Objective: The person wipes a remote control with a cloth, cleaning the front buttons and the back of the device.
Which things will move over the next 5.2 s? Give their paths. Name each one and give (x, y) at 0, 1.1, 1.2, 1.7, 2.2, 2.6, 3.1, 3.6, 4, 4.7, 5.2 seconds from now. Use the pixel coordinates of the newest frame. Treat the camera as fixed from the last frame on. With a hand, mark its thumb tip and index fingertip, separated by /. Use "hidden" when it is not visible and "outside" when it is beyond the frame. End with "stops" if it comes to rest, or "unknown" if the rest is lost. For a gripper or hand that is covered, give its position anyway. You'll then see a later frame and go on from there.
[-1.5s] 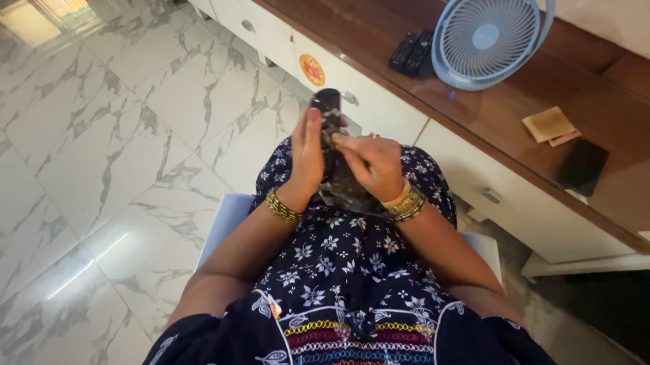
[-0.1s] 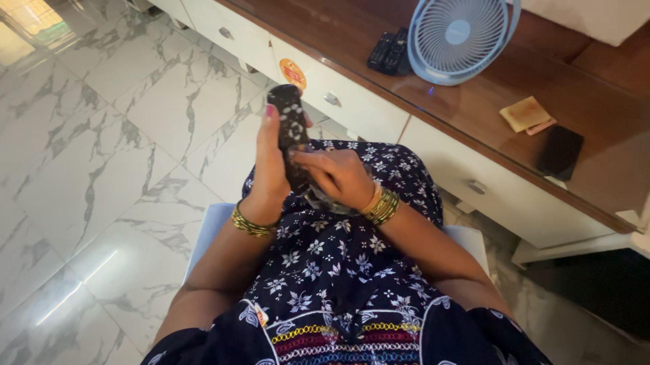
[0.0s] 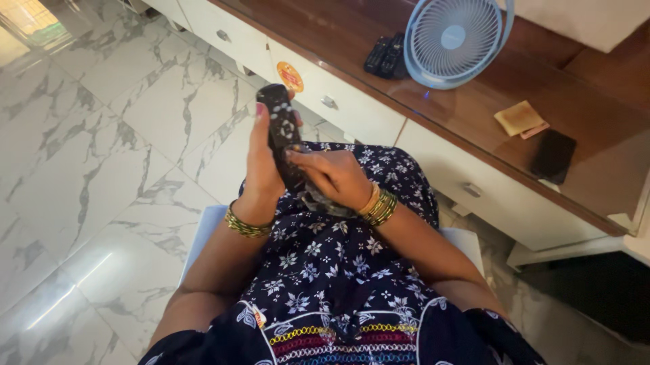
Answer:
large black remote control: (283, 137) (278, 129) (288, 132) (315, 147) (314, 137) (272, 138) (299, 155) (273, 148) (282, 148) (268, 147) (274, 143)
dark dotted cloth: (320, 200) (307, 195) (317, 197) (336, 177) (335, 184) (320, 198) (327, 200) (315, 199) stops
left hand: (257, 106)/(289, 97) (267, 101)/(281, 87) (278, 106)/(290, 91) (310, 126)/(323, 113) (336, 140)/(326, 109) (279, 112)/(279, 98) (283, 115)/(304, 105) (241, 109)/(264, 99) (253, 110)/(269, 98) (247, 112)/(255, 100) (292, 131)/(275, 109)
right hand: (304, 169)/(291, 155) (298, 187)/(276, 179) (302, 185)/(282, 178) (343, 130)/(335, 115) (340, 133)/(332, 122) (303, 167)/(295, 163) (313, 153)/(302, 132) (299, 170)/(285, 149) (308, 159)/(295, 139) (301, 177)/(290, 161) (305, 176)/(292, 159)

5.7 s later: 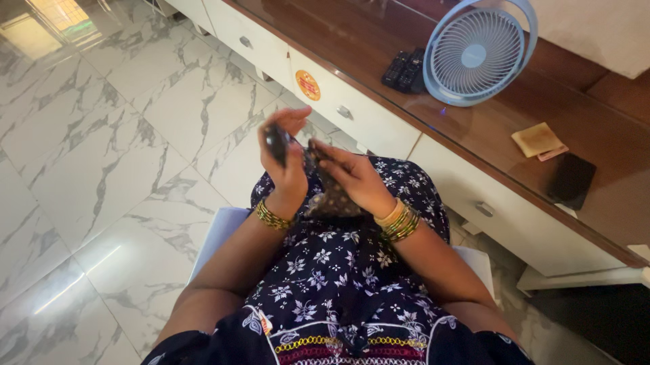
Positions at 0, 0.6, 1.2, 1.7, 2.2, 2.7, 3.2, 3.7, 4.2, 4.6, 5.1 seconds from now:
large black remote control: (278, 148) (299, 165) (309, 148) (282, 133) (297, 142) (303, 145) stops
dark dotted cloth: (332, 195) (338, 204) (334, 201) (327, 198) (295, 216) stops
black battery cover: hidden hidden hidden (290, 156) (303, 168) (306, 170) (307, 165) (305, 167) (307, 166) (302, 166) (304, 153)
left hand: (295, 140)/(284, 111) (326, 169)/(301, 121) (283, 110)/(306, 107) (261, 106)/(294, 97) (273, 112)/(309, 102) (282, 112)/(314, 109) (282, 111)/(310, 108) (280, 112)/(308, 109) (284, 112)/(310, 111) (278, 111)/(303, 107) (278, 115)/(306, 112)
right hand: (322, 168)/(310, 148) (323, 179)/(309, 167) (317, 182)/(310, 178) (329, 165)/(346, 170) (324, 169)/(321, 153) (311, 194)/(308, 177) (312, 197)/(305, 187) (315, 186)/(309, 183) (311, 191)/(308, 184) (314, 190)/(313, 184) (327, 173)/(313, 165)

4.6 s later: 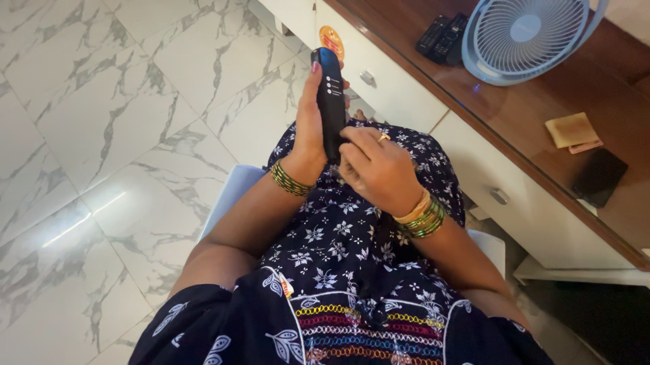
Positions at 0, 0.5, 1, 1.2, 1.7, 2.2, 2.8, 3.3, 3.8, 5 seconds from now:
large black remote control: (330, 104) (333, 108) (339, 108) (347, 114) (349, 116) (348, 118) (355, 163) (343, 122) (336, 113) (328, 106)
black battery cover: (333, 130) (341, 114) (374, 161) (363, 163) (362, 172) (361, 181) (416, 147) hidden hidden (336, 132)
left hand: (313, 66)/(339, 66) (311, 71)/(341, 71) (323, 68)/(361, 70) (337, 75)/(375, 79) (343, 77)/(380, 83) (340, 75)/(380, 82) (328, 108)/(396, 112) (316, 82)/(362, 70) (311, 74)/(346, 63) (293, 78)/(333, 70)
right hand: (345, 156)/(345, 149) (362, 139)/(351, 128) (387, 135)/(364, 123) (365, 150)/(341, 137) (364, 152)/(342, 137) (366, 170)/(343, 161) (438, 127)/(434, 128) (370, 169)/(350, 149) (379, 154)/(375, 133) (340, 150)/(347, 152)

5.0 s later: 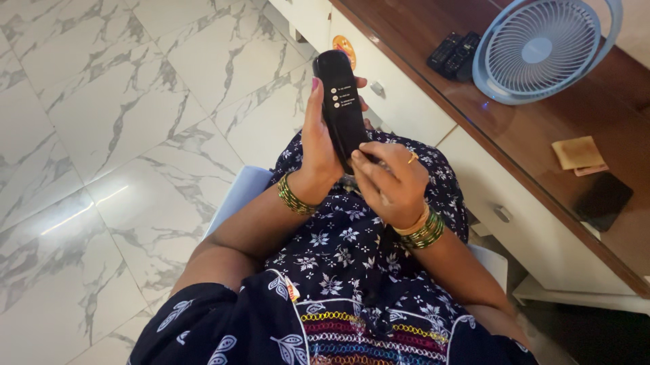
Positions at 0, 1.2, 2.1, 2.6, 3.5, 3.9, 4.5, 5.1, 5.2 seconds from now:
large black remote control: (342, 112) (336, 116) (391, 156) (391, 146) (377, 155) (367, 148) (366, 147) (376, 162) (378, 162)
left hand: (310, 82)/(350, 77) (306, 80)/(350, 83) (333, 73)/(375, 54) (314, 81)/(355, 63) (284, 85)/(334, 103) (276, 88)/(321, 100) (282, 81)/(320, 95) (336, 80)/(386, 115) (341, 82)/(390, 122)
right hand: (354, 156)/(361, 159) (336, 184)/(339, 140) (447, 137)/(439, 125) (459, 132)/(454, 121) (419, 140)/(409, 136) (399, 150)/(384, 141) (393, 157)/(381, 140) (425, 143)/(395, 112) (428, 143)/(398, 109)

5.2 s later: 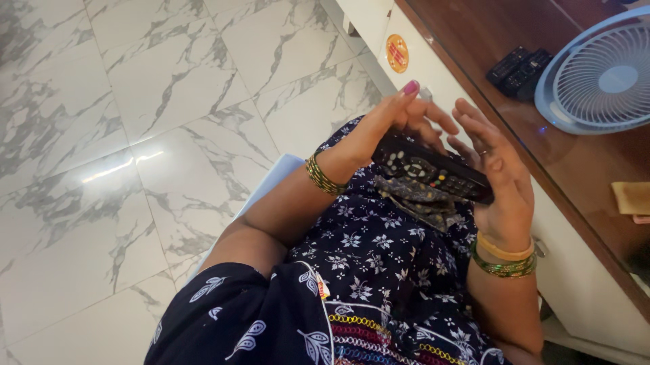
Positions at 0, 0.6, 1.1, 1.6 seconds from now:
large black remote control: (434, 169) (430, 166) (412, 155) (404, 155)
left hand: (410, 81)/(450, 130) (395, 75)/(425, 122) (361, 61)/(384, 96) (348, 56)/(367, 87)
right hand: (498, 159)/(466, 118) (486, 152)/(448, 136) (451, 157)/(422, 152) (437, 157)/(412, 150)

